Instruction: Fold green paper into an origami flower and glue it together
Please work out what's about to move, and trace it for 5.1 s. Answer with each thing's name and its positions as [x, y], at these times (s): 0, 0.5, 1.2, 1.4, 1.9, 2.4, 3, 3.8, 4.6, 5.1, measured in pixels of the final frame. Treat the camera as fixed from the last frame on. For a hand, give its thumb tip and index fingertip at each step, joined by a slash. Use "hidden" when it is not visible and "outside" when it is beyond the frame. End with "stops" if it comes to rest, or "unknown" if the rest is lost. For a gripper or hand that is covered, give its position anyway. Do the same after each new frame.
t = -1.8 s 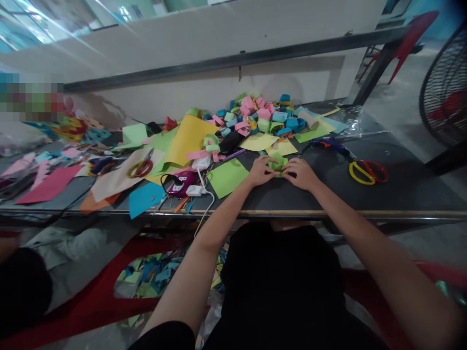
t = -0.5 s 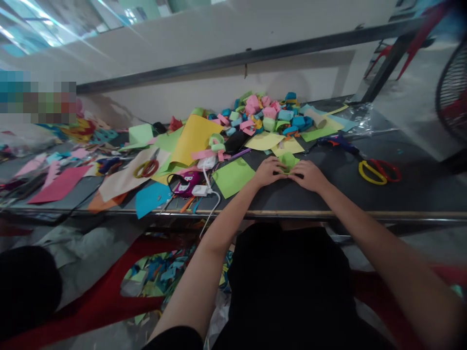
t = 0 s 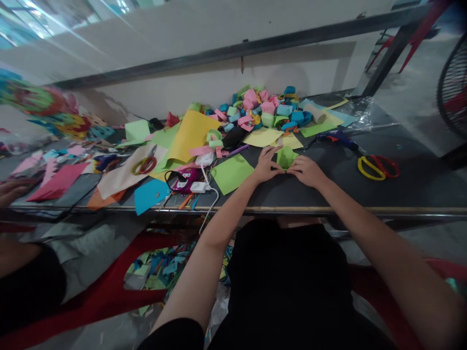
folded green origami paper: [286, 158] [287, 159] [289, 157] [288, 155] [289, 157] [288, 157] [287, 156] [286, 158] [291, 164] [292, 170]
left hand: [285, 171]/[282, 170] [283, 169]/[285, 166] [284, 169]/[284, 169] [284, 169]/[284, 170] [284, 171]/[283, 170] [286, 170]/[284, 169] [284, 171]/[283, 170] [286, 170]/[282, 170] [280, 174]/[284, 173] [276, 167]/[284, 168]
right hand: [286, 170]/[285, 175] [287, 168]/[286, 173] [286, 169]/[285, 173] [286, 169]/[286, 173] [285, 169]/[286, 173] [287, 167]/[288, 172] [286, 169]/[288, 172] [285, 169]/[289, 168] [304, 154]/[300, 144] [292, 166]/[291, 160]

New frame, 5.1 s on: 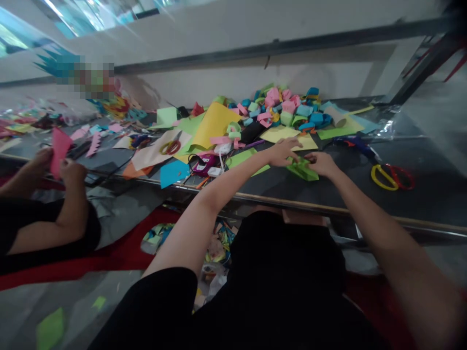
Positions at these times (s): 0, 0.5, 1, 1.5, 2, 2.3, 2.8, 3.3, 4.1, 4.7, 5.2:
folded green origami paper: [303, 170] [292, 164] [284, 162] [287, 168] [296, 173] [298, 171] [299, 168] [309, 168] [294, 171] stops
blue hot glue gun: [358, 145] [358, 145] [358, 145] [358, 145] [358, 145] [358, 145] [358, 145] [353, 137] [330, 131] [313, 147] [305, 150]
left hand: [288, 165]/[295, 167] [280, 163]/[286, 171] [269, 155]/[280, 153] [287, 157]/[289, 155] [289, 158]/[289, 155] [290, 160]/[291, 159] [292, 158]/[291, 159] [295, 159]/[289, 163] [293, 158]/[296, 156] [288, 157]/[290, 155] [290, 157]/[290, 157]
right hand: [303, 166]/[303, 160] [307, 162]/[299, 154] [304, 159]/[294, 154] [298, 159]/[297, 156] [300, 159]/[298, 155] [301, 156]/[300, 152] [343, 143]/[357, 145] [344, 141]/[354, 144] [325, 144]/[330, 141] [317, 156]/[317, 148] [311, 153]/[309, 148]

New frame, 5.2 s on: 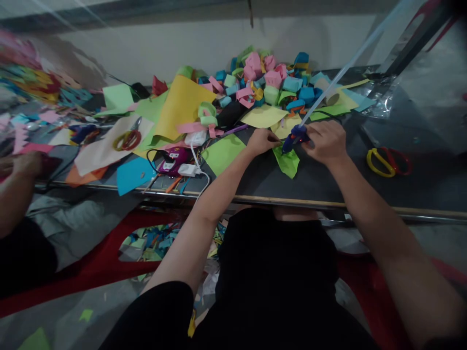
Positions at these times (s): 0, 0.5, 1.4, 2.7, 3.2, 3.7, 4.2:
blue hot glue gun: [297, 136] [299, 140] [297, 138] hidden [356, 131] stops
left hand: [277, 143]/[278, 142] [279, 143]/[279, 141] [279, 144]/[281, 142] [282, 142]/[284, 141] [284, 143]/[286, 143] [288, 146]/[289, 144] [287, 148]/[287, 148]

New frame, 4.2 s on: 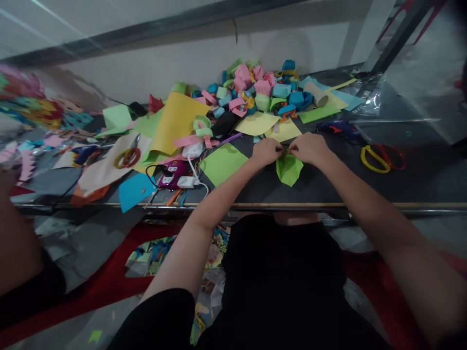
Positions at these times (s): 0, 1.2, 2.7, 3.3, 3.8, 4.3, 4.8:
folded green origami paper: [289, 168] [284, 172] [262, 155] [264, 155] [270, 155] [279, 151] [282, 144]
left hand: [282, 152]/[282, 152] [282, 158]/[281, 154] [241, 144]/[250, 138] [246, 145]/[252, 143] [259, 156]/[262, 143] [269, 146]/[271, 147] [267, 140]/[270, 144]
right hand: [290, 152]/[289, 153] [283, 161]/[286, 151] [304, 162]/[301, 164] [287, 173]/[291, 174] [278, 165]/[274, 159] [299, 145]/[289, 145] [298, 142]/[305, 121]

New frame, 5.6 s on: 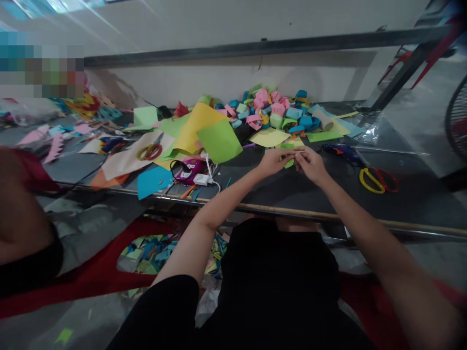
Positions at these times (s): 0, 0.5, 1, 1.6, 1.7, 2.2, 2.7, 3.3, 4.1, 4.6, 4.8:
folded green origami paper: [290, 159] [285, 158] [287, 154] [288, 153] [289, 153] [288, 151] [285, 155] [285, 167] [286, 164] [287, 167] [286, 169]
left hand: [292, 155]/[294, 154] [289, 152]/[285, 157] [285, 158]/[282, 161] [292, 159]/[287, 161] [291, 159]/[286, 161] [286, 160]/[282, 161] [265, 136]/[262, 142] [279, 165]/[280, 165] [279, 164]/[282, 165] [282, 166]/[282, 164] [282, 167]/[283, 165]
right hand: [293, 153]/[292, 151] [287, 150]/[285, 152] [284, 156]/[285, 153] [291, 158]/[290, 163] [290, 158]/[289, 163] [285, 158]/[285, 164] [296, 150]/[289, 142] [295, 163]/[285, 162] [297, 162]/[290, 168] [290, 166]/[283, 160] [290, 166]/[286, 164]

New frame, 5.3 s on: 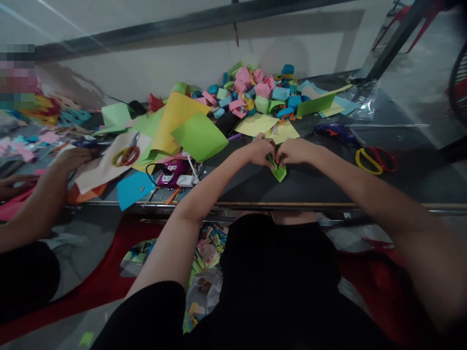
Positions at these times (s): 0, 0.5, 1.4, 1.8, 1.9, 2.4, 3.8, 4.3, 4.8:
folded green origami paper: [278, 168] [279, 162] [280, 163] [281, 169] [282, 168] [280, 167] [282, 157] [280, 155] [279, 159]
left hand: [274, 166]/[274, 162] [274, 160]/[271, 161] [268, 163]/[276, 162] [271, 170]/[278, 167] [273, 173]/[278, 170] [271, 163]/[278, 166] [274, 159]/[274, 162] [271, 157]/[273, 160] [277, 161]/[278, 154]
right hand: [278, 166]/[278, 164] [283, 160]/[284, 164] [292, 164]/[282, 162] [291, 164]/[281, 169] [290, 164]/[281, 169] [285, 164]/[273, 158] [290, 156]/[287, 160] [290, 158]/[286, 156] [284, 160]/[275, 156]

